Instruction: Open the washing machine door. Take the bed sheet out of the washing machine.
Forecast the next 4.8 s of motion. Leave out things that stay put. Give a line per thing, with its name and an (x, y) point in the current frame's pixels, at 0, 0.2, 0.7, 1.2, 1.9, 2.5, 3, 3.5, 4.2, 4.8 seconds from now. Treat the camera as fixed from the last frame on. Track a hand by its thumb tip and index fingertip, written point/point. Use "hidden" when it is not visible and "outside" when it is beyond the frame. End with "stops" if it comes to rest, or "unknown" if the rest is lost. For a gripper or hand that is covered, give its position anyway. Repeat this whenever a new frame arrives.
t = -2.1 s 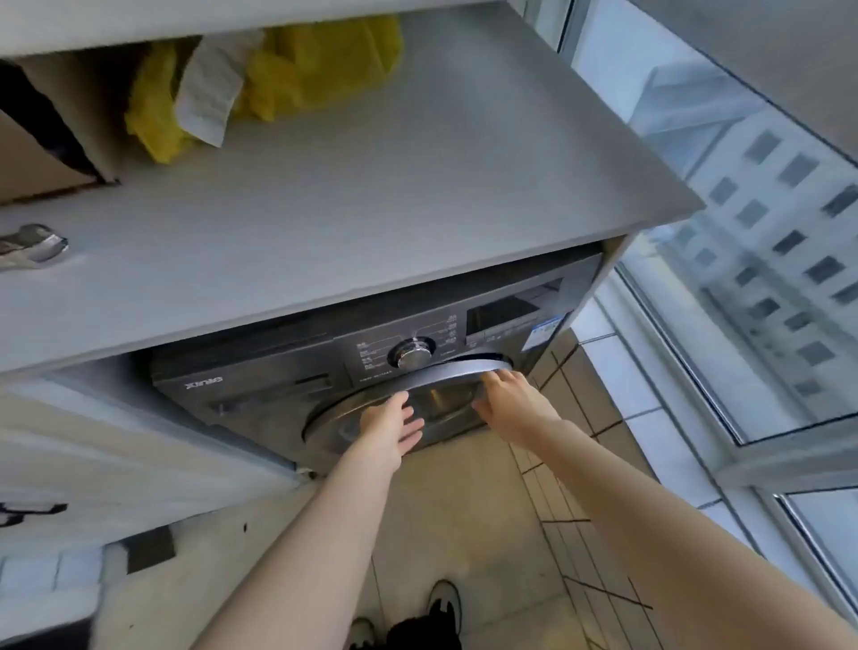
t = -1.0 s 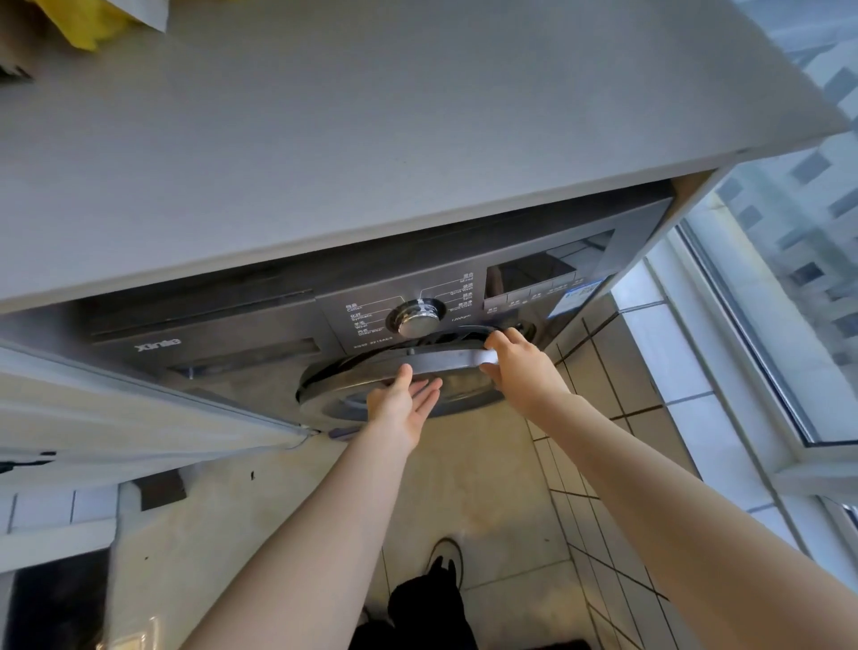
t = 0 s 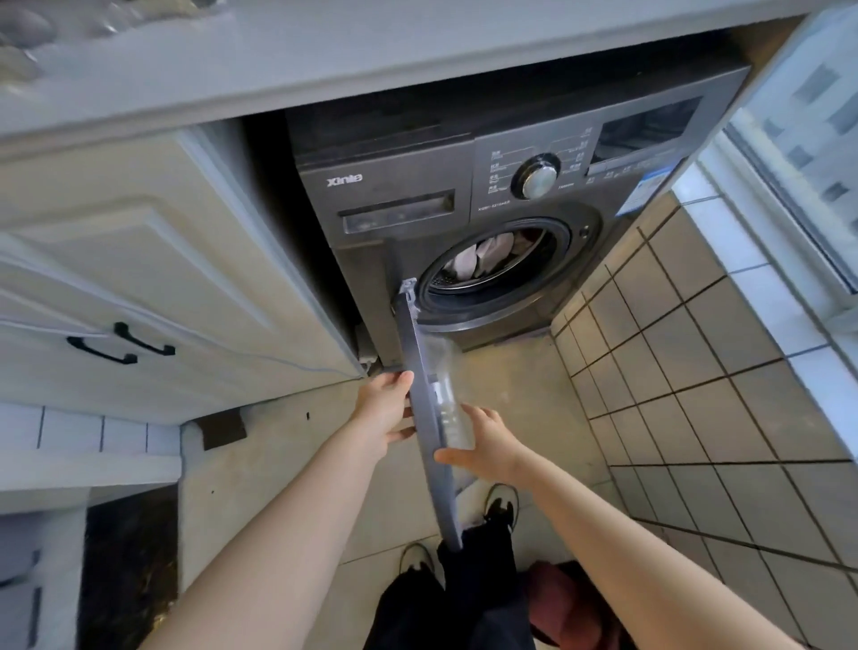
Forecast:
round washing machine door: (436, 413) (399, 419) (372, 421) (347, 402) stops
pink bed sheet with blue trim: (485, 255) (485, 255) (485, 255) (485, 255) (485, 255) (468, 240) (467, 243) (479, 276) (492, 305) (482, 306)
left hand: (411, 371)/(416, 376) (374, 374)/(379, 377) (335, 375)/(337, 373) (449, 313)/(462, 318) (471, 303)/(462, 295) (447, 264)/(436, 223) (468, 274)/(465, 259) (503, 328)/(494, 301) (492, 312)/(487, 335) (452, 326)/(460, 325)
right hand: (433, 452)/(462, 399) (378, 460)/(412, 416) (370, 433)/(394, 408) (524, 368)/(527, 355) (528, 298)/(527, 282) (483, 267)/(494, 240) (477, 236)/(469, 256) (491, 297)/(492, 293) (498, 371)/(486, 365) (507, 319)/(511, 337)

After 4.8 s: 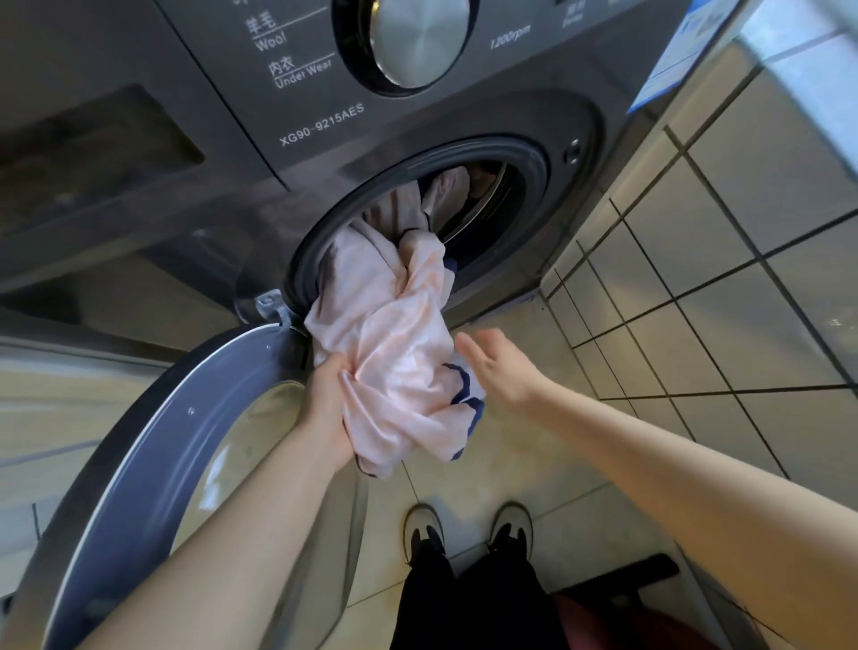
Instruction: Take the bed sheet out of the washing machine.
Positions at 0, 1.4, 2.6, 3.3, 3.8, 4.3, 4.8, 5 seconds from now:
pink bed sheet with blue trim: (391, 335) (420, 369) (379, 376) (411, 372) (404, 391) (398, 408) (385, 408) (390, 397)
left hand: (358, 363)/(369, 363) (407, 384)/(373, 394) (391, 422)/(376, 416) (448, 416)/(420, 413) (428, 434)/(411, 411) (414, 443)/(400, 439) (443, 406)/(433, 408) (443, 421)/(408, 416)
right hand: (454, 333)/(468, 355) (505, 396)/(523, 428) (476, 359)/(480, 376) (452, 509)/(409, 468) (483, 375)/(490, 401) (488, 392)/(484, 398) (459, 473)/(414, 450) (431, 498)/(404, 481)

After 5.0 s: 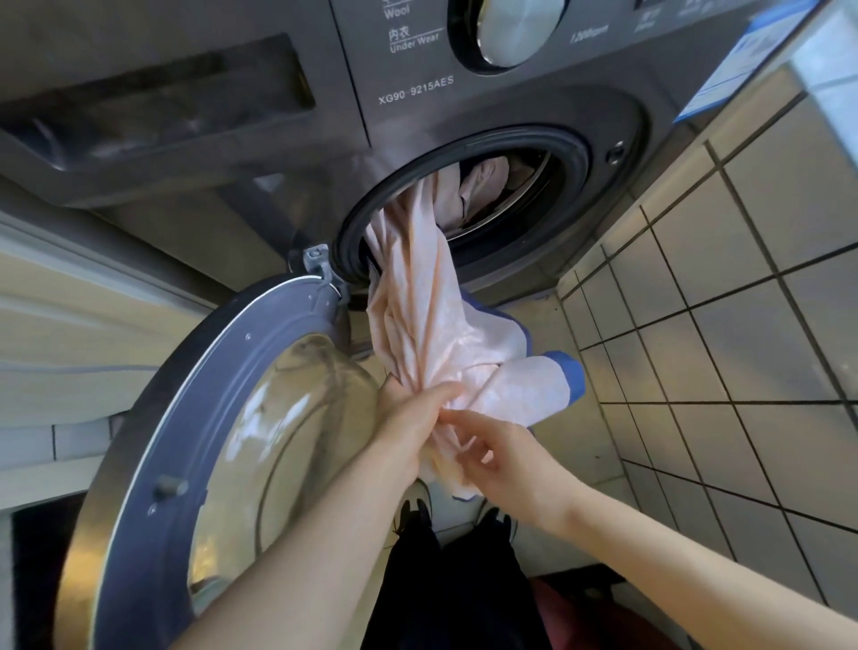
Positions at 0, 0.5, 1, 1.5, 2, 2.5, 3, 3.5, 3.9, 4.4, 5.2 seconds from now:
pink bed sheet with blue trim: (440, 335) (437, 337) (447, 345) (457, 362) (467, 335) (476, 345) (449, 321) (443, 345) (433, 373) (436, 380) (467, 339)
left hand: (464, 382)/(431, 375) (455, 372)/(425, 367) (465, 401)/(435, 364) (478, 421)/(447, 380) (515, 463)/(506, 397) (429, 351)/(444, 367) (492, 337)/(475, 349) (469, 405)/(456, 376) (446, 454)/(437, 414) (378, 463)/(360, 446) (432, 423)/(422, 391)
right hand: (449, 444)/(426, 426) (523, 393)/(541, 404) (520, 381)/(522, 399) (505, 315)/(460, 360) (452, 384)/(460, 365) (471, 384)/(470, 334) (485, 445)/(469, 363) (525, 359)/(477, 295) (473, 394)/(380, 357) (487, 398)/(448, 359) (515, 308)/(485, 271)

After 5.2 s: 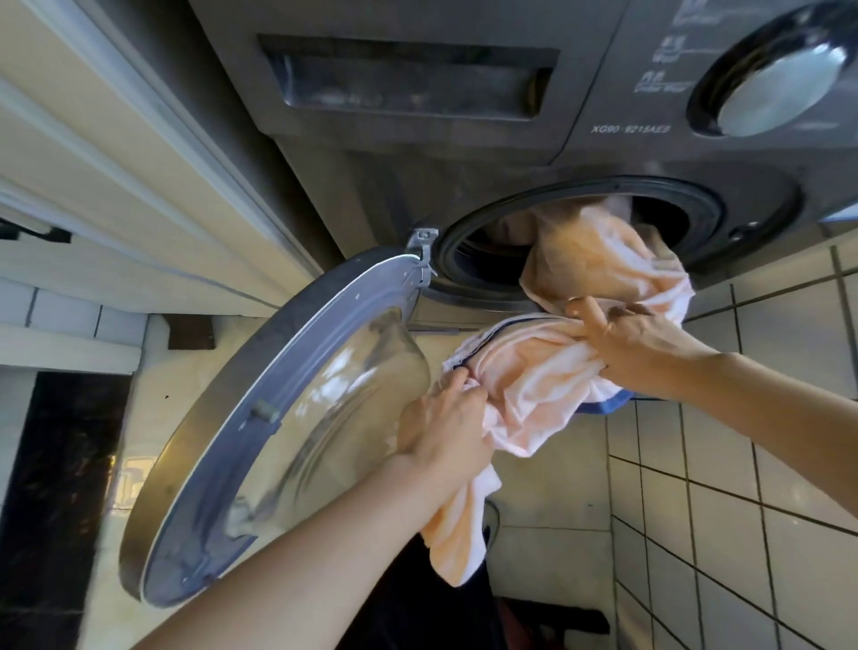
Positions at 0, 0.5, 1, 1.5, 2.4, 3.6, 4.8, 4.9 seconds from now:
pink bed sheet with blue trim: (543, 362) (528, 345) (524, 375) (497, 386) (508, 374) (483, 379) (443, 379) (442, 376)
left hand: (488, 430)/(484, 397) (518, 445)/(513, 332) (506, 420)/(484, 367) (493, 434)/(473, 392) (474, 410)/(510, 328) (472, 397)/(473, 299) (404, 425)/(398, 351) (398, 422)/(391, 351)
right hand: (597, 348)/(579, 303) (541, 408)/(523, 344) (532, 452)/(531, 345) (509, 416)/(477, 343) (560, 333)/(571, 314) (522, 358)/(511, 346) (479, 365)/(438, 299) (478, 363)/(441, 297)

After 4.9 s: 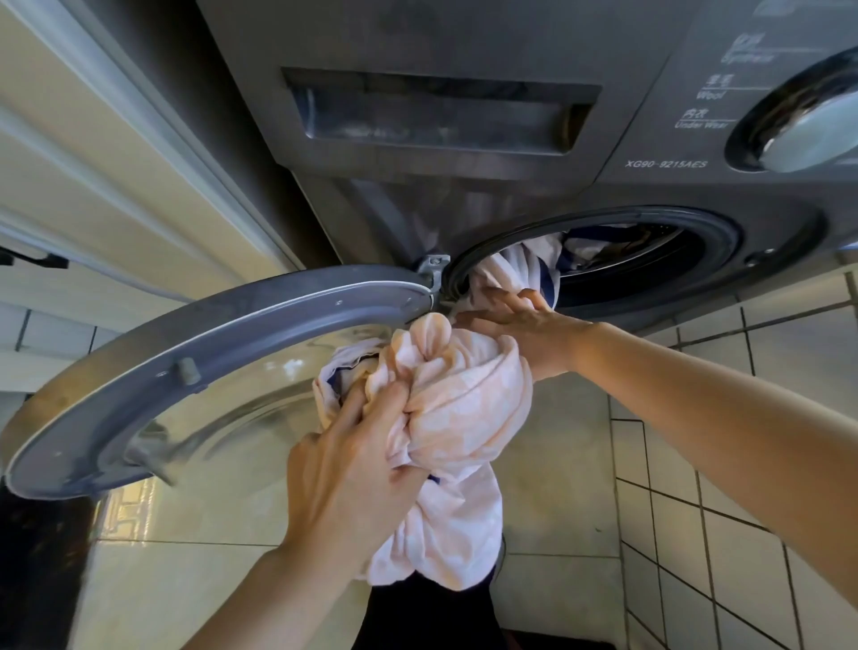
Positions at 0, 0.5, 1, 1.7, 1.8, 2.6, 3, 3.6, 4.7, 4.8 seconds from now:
pink bed sheet with blue trim: (456, 409) (465, 403) (473, 401) (440, 410) (436, 416) (430, 404) (425, 399) (417, 413) (406, 424) (413, 425)
left hand: (414, 462)/(407, 387) (424, 433)/(421, 379) (406, 437)/(403, 394) (405, 435)/(388, 406) (401, 431)/(386, 403) (440, 449)/(435, 418) (418, 378)/(409, 406) (373, 417)/(378, 424) (346, 430)/(353, 434) (347, 433)/(354, 428)
right hand: (490, 391)/(451, 323) (542, 335)/(531, 299) (624, 346)/(574, 344) (503, 416)/(476, 343) (491, 426)/(463, 358) (455, 420)/(470, 372) (424, 448)/(435, 402) (496, 408)/(428, 360) (487, 386)/(469, 367) (515, 397)/(500, 368)

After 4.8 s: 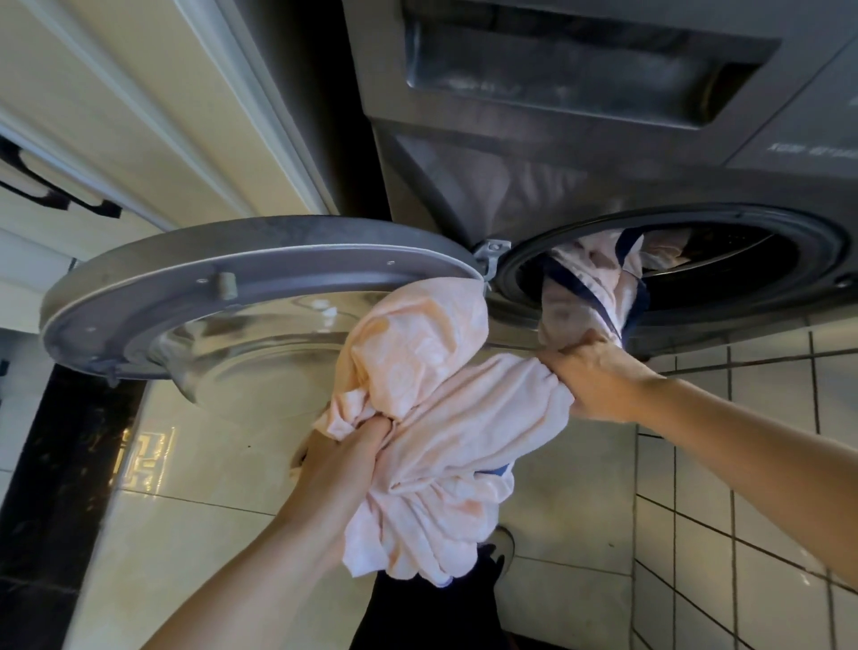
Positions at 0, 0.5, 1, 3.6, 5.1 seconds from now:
pink bed sheet with blue trim: (453, 415) (488, 417) (494, 403) (527, 424) hidden
left hand: (390, 416)/(397, 412) (446, 423)/(442, 397) (444, 424)/(448, 430) (486, 448)/(450, 443) unknown
right hand: (559, 398)/(546, 367) (567, 469)/(575, 401) (486, 470)/(469, 412) (629, 410)/(615, 380) unknown

